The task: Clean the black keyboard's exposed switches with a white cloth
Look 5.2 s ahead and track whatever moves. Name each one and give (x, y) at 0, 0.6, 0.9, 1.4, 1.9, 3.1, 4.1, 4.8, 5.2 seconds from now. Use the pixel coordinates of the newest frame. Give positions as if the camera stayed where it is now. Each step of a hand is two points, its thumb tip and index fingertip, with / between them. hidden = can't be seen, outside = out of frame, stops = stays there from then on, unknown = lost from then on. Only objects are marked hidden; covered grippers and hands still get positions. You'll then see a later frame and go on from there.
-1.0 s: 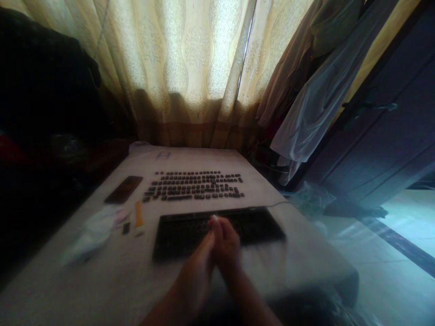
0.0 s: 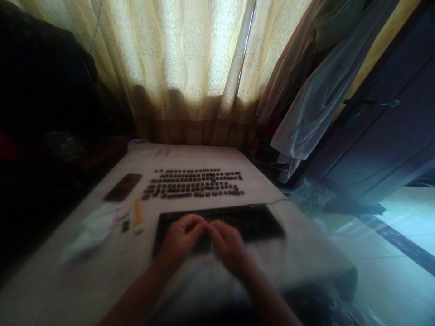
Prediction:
small rolled white cloth: (206, 222) (203, 222) (202, 221) (209, 210) (205, 211) (205, 210) (200, 210) stops
left hand: (206, 223)/(205, 229) (201, 227)/(195, 240) (196, 221)/(197, 229) (171, 204)/(171, 205) (169, 200)/(167, 206) (170, 200)/(169, 207) stops
right hand: (208, 227)/(206, 239) (200, 233)/(200, 246) (201, 223)/(200, 227) (207, 209)/(206, 213) (206, 208)/(205, 216) (206, 205)/(204, 214) (202, 205)/(200, 214) stops

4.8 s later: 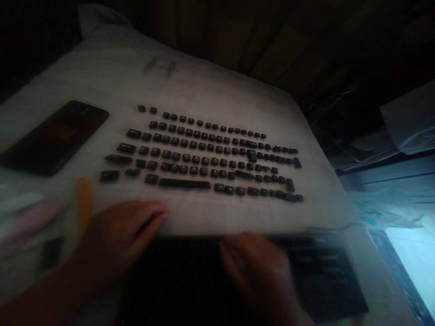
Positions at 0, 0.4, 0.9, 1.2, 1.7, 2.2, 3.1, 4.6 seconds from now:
small rolled white cloth: (228, 249) (228, 250) (227, 249) (223, 256) (210, 291) (211, 280) (210, 251) (209, 258)
left hand: (162, 216)/(164, 215) (163, 216)/(165, 216) (163, 218)/(163, 216) (164, 222)/(165, 219) (199, 283)/(205, 281) (193, 277)/(197, 281) (164, 218)/(169, 212) (166, 218)/(170, 215)
right hand: (234, 241)/(224, 255) (234, 241)/(223, 255) (234, 241)/(224, 253) (232, 254)/(226, 262) (214, 294)/(207, 297) (207, 281)/(203, 282) (219, 253)/(218, 275) (216, 253)/(209, 270)

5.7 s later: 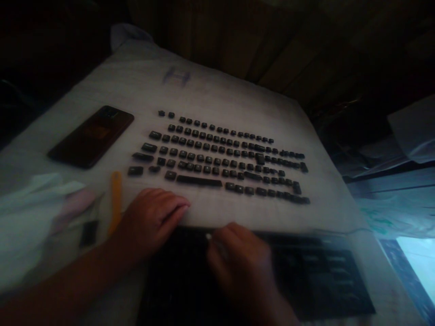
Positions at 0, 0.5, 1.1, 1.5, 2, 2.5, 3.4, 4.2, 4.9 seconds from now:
small rolled white cloth: (213, 241) (213, 241) (214, 241) (204, 243) (202, 239) (202, 239) (197, 242) (189, 240) (200, 256)
left hand: (186, 209)/(187, 207) (186, 209)/(187, 208) (186, 209)/(187, 207) (185, 208)/(187, 206) (185, 209)/(188, 207) (185, 208)/(188, 207) (185, 209)/(187, 207) (181, 202)/(185, 199) (177, 197)/(183, 194)
right hand: (219, 239)/(216, 256) (219, 240)/(216, 256) (220, 239)/(215, 255) (210, 241)/(206, 261) (209, 239)/(205, 256) (209, 238)/(204, 253) (205, 241)/(202, 261) (196, 237)/(192, 253) (207, 253)/(196, 255)

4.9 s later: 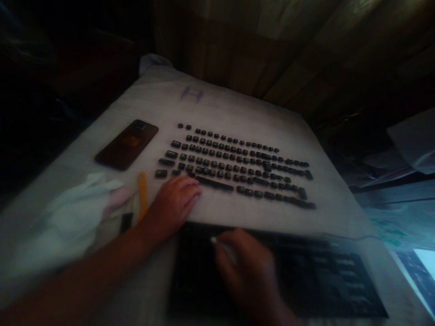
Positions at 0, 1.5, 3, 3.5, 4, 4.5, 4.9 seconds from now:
small rolled white cloth: (220, 244) (196, 241) (248, 266) (278, 261) (279, 267) (238, 263) (219, 249)
black keyboard: (271, 274) (271, 274) (271, 274) (280, 278) (307, 282) (304, 280) (303, 280)
left hand: (197, 196)/(201, 194) (194, 195)/(198, 175) (180, 189)/(183, 182) (196, 223)/(197, 211) (221, 226)/(229, 218) (209, 238)/(216, 225) (209, 239)/(218, 226)
right hand: (225, 242)/(216, 244) (200, 242)/(197, 249) (250, 265)/(242, 269) (279, 258)/(269, 260) (280, 265)/(272, 267) (244, 261)/(234, 266) (228, 250)/(220, 261)

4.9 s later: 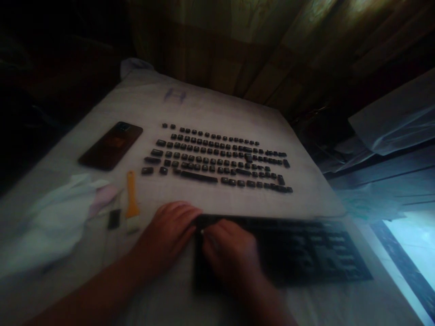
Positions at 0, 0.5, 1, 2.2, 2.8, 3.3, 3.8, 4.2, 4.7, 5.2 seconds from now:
small rolled white cloth: (205, 234) (204, 234) (210, 235) (216, 235) (216, 236) (217, 236) (217, 237) (233, 235) (228, 237) (225, 237)
left hand: (195, 226)/(204, 214) (195, 226)/(204, 215) (195, 225)/(204, 215) (195, 226)/(203, 215) (195, 227)/(204, 216) (198, 231)/(203, 215) (201, 235)/(203, 215) stops
right hand: (212, 233)/(206, 244) (210, 231)/(205, 241) (216, 232)/(208, 239) (219, 233)/(214, 240) (219, 235)/(212, 240) (219, 234)/(212, 239) (220, 234)/(212, 238) (237, 233)/(229, 236) (232, 235)/(224, 239) (229, 236)/(221, 240)

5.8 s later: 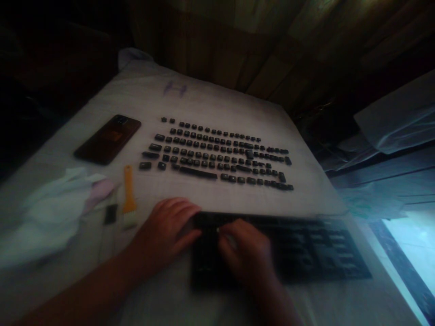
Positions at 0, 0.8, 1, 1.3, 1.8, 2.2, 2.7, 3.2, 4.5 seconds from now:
small rolled white cloth: (224, 235) (224, 235) (224, 234) (224, 235) (231, 235) (239, 234) (234, 234) stops
right hand: (228, 233)/(220, 238) (227, 231)/(219, 235) (228, 230)/(220, 234) (227, 232)/(219, 236) (236, 230)/(228, 234) (244, 231)/(236, 235) (239, 231)/(230, 236) (235, 230)/(227, 234) (235, 230)/(227, 232)

